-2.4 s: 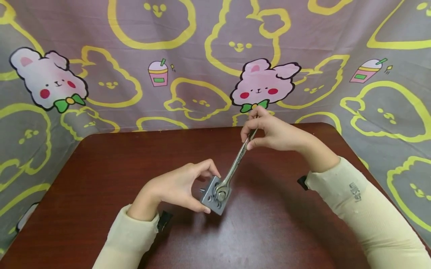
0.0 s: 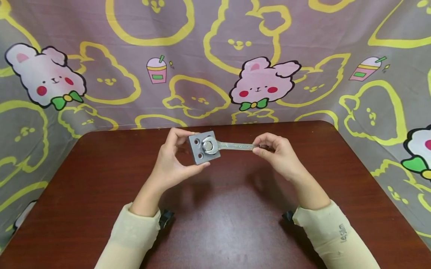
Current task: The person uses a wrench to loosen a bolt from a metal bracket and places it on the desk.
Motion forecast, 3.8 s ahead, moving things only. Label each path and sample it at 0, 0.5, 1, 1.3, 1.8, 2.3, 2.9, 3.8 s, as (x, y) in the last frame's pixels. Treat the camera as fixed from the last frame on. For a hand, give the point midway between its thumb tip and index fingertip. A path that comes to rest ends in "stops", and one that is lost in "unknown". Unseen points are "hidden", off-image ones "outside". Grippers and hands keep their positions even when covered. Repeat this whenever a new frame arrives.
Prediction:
silver combination wrench: (237, 146) (237, 152) (239, 158) (239, 158) (239, 159) (239, 160) (237, 159) (266, 154)
gray square metal bracket: (204, 147) (204, 159) (208, 175) (209, 178) (211, 186) (212, 193) (213, 198) (209, 189)
silver hex bolt: (208, 146) (208, 157) (212, 175) (214, 178) (216, 185) (218, 193) (219, 198) (214, 189)
left hand: (199, 151) (200, 162) (203, 177) (204, 179) (209, 186) (210, 193) (212, 198) (207, 190)
right hand: (253, 148) (253, 150) (254, 150) (252, 149) (251, 150) (247, 148) (241, 146) (277, 143)

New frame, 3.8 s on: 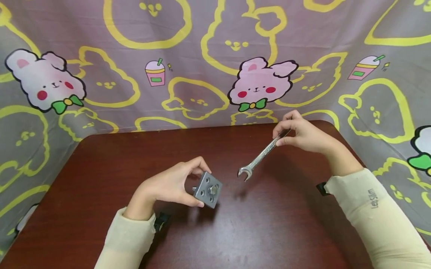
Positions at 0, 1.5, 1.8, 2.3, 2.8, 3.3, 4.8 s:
silver combination wrench: (264, 153) (254, 168) (253, 169) (257, 170) stops
gray square metal bracket: (208, 190) (205, 184) (205, 183) (207, 180) (204, 164) (210, 159) (208, 157)
silver hex bolt: (213, 190) (209, 184) (209, 183) (211, 180) (210, 164) (215, 157) (214, 158)
left hand: (205, 191) (201, 185) (202, 185) (204, 183) (202, 167) (208, 162) (212, 159)
right hand: (276, 143) (267, 159) (267, 160) (251, 151) (234, 151) (221, 158) (214, 158)

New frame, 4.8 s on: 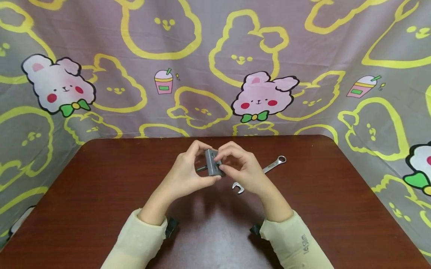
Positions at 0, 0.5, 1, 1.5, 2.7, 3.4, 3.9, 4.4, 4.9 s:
gray square metal bracket: (212, 163) (214, 161) (215, 162) (215, 163) (215, 167) (216, 168) stops
right hand: (217, 164) (223, 166) (222, 166) (223, 164) (221, 170) (228, 170) (224, 174) stops

